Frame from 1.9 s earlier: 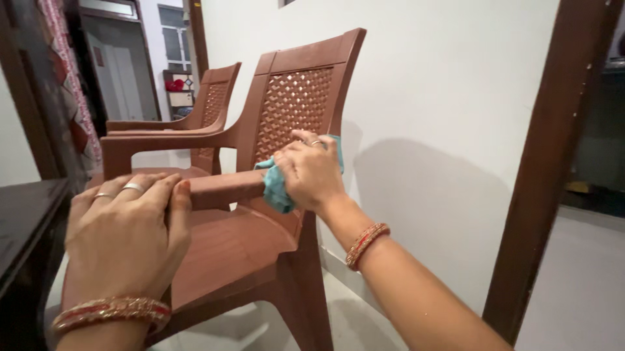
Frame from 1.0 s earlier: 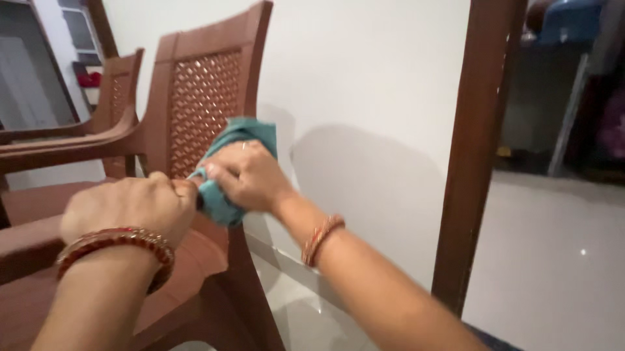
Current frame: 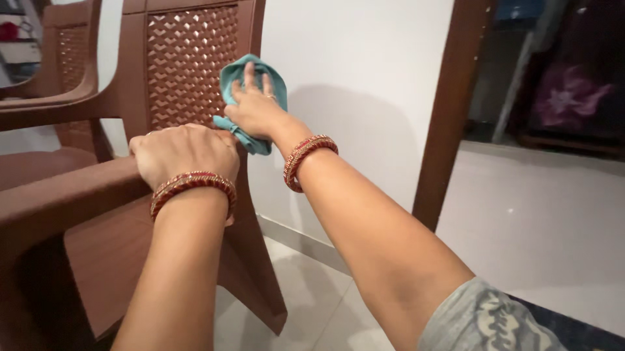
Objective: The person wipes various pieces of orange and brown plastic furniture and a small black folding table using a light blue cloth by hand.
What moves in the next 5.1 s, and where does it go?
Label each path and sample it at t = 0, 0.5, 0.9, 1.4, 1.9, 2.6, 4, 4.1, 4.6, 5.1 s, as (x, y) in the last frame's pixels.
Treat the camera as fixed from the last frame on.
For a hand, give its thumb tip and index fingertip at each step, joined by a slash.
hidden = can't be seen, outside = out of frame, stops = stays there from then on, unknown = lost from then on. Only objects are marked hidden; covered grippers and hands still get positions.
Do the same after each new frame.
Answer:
light blue cloth: (254, 98) (232, 101) (228, 97) (214, 198) (247, 259) (254, 296) (192, 223) (170, 229) (152, 245) (128, 274)
left hand: (211, 128)/(198, 156) (218, 129)/(196, 150) (218, 128)/(198, 125) (198, 236)/(179, 204) (207, 253)/(191, 223) (199, 265)/(183, 232) (187, 267)/(173, 235) (172, 278)/(146, 243) (76, 309)/(14, 288) outside/(20, 313)
right hand: (235, 118)/(237, 114) (215, 108)/(214, 127) (226, 108)/(216, 107) (207, 216)/(198, 196) (235, 266)/(233, 256) (251, 285)/(254, 281) (170, 254)/(161, 228) (153, 266)/(145, 238) (146, 290)/(120, 264) (102, 350)/outside

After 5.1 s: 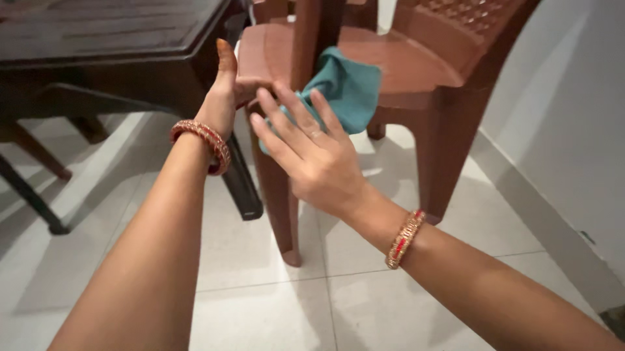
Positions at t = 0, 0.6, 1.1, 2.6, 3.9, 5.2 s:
light blue cloth: (337, 93) (294, 211) (311, 142) (401, 105) (317, 52) (311, 175)
left hand: (217, 44)/(277, 84) (257, 84)/(250, 90) (283, 99)/(291, 117) (424, 85)/(411, 71) (311, 64)/(303, 45) (307, 151)/(305, 161)
right hand: (292, 142)/(264, 116) (278, 239)/(279, 231) (284, 179)/(285, 175) (432, 1)/(441, 11) (294, 46)/(334, 59) (305, 64)/(326, 56)

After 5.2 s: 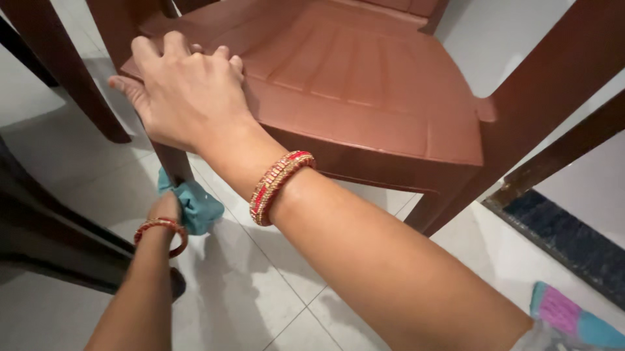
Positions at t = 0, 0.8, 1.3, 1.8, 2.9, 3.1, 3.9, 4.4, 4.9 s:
light blue cloth: (193, 205) (304, 71) (292, 40) (318, 27) (423, 35) (397, 33) (296, 28) (371, 30) (448, 57)
left hand: (172, 178)/(176, 190) (315, 80)/(296, 66) (315, 71)/(316, 59) (351, 49)/(345, 45) outside outside outside outside outside
right hand: (116, 82)/(150, 56) outside outside outside (405, 29)/(415, 6) (370, 17)/(397, 4) (278, 36)/(263, 9) (346, 34)/(347, 7) (404, 61)/(421, 46)

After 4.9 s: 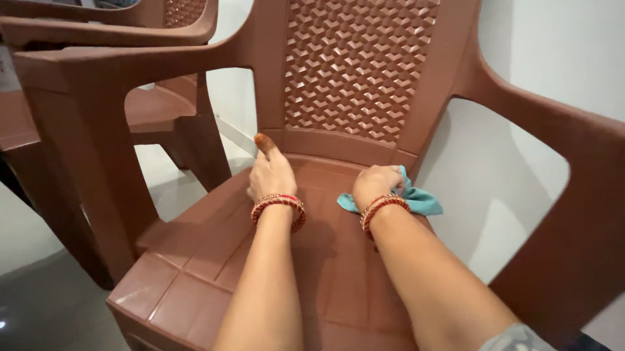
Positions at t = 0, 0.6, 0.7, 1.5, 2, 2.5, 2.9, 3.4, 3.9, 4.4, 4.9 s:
light blue cloth: (400, 198) (298, 177) (293, 181) (235, 199) (235, 190) (314, 199) (309, 203) (384, 197) (346, 205) (307, 249) (370, 253)
left hand: (257, 134)/(264, 142) (230, 148)/(239, 154) (237, 148)/(237, 155) (251, 140)/(249, 149) (244, 141)/(251, 148) (229, 133)/(254, 143) (215, 127)/(255, 136) (229, 124)/(268, 136) (275, 121)/(295, 149) (305, 128)/(303, 150) (338, 149)/(323, 175)
right hand: (368, 203)/(378, 190) (280, 183)/(279, 158) (262, 190)/(260, 164) (223, 194)/(216, 192) (244, 213)/(237, 202) (298, 202)/(300, 200) (278, 203)/(276, 196) (356, 202)/(360, 191) (342, 188)/(343, 185) (300, 220)/(303, 204) (355, 234)/(380, 224)

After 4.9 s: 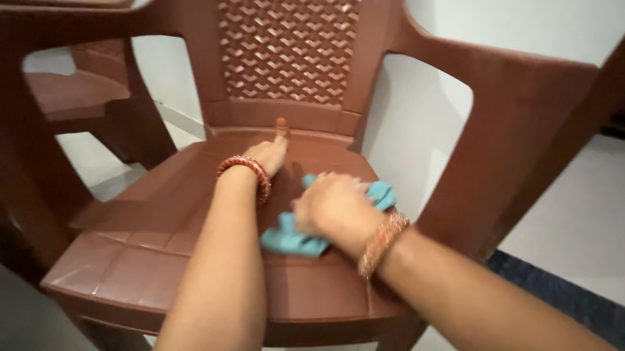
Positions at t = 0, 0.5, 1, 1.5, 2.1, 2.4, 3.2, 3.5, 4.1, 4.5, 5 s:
light blue cloth: (322, 219) (331, 195) (332, 179) (205, 210) (257, 169) (207, 180) (180, 189) (162, 201) (130, 281) (189, 213) (151, 227)
left hand: (284, 121)/(276, 151) (291, 132)/(288, 162) (282, 134)/(276, 162) (124, 111)/(175, 113) (55, 138)/(117, 134) (67, 134)/(114, 131) outside/(29, 158) outside/(42, 167) outside/(34, 171) outside outside/(33, 171)
right hand: (305, 203)/(331, 191) (313, 192)/(335, 156) (296, 184)/(330, 150) (181, 203)/(166, 178) (245, 146)/(249, 144) (187, 165)/(191, 158) (164, 166)/(163, 162) (142, 176)/(151, 168) (82, 254)/(80, 237) (171, 197)/(181, 180) (112, 178)/(129, 156)

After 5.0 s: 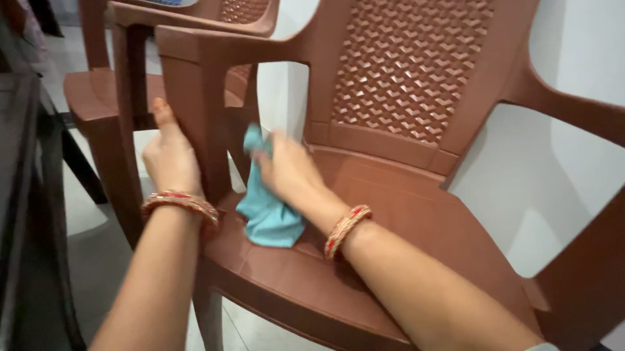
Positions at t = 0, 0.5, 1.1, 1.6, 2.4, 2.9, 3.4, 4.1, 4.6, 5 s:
light blue cloth: (270, 200) (236, 127) (267, 93) (282, 81) (316, 82) (385, 96) (402, 142) (429, 151) (454, 117) (512, 98)
left hand: (159, 103)/(193, 137) (94, 74)/(165, 83) outside (277, 57)/(242, 40) (278, 69)/(267, 78) (331, 77)/(319, 46) (350, 135)/(354, 102) (395, 139)/(399, 116) (405, 137)/(395, 112) (407, 129)/(393, 109)
right hand: (252, 152)/(264, 136) (240, 163)/(205, 135) (241, 36)/(231, 25) (268, 42)/(261, 43) (317, 75)/(310, 57) (363, 122)/(352, 87) (385, 156)/(372, 138) (404, 155)/(404, 126) (426, 128)/(433, 99) (464, 108)/(491, 84)

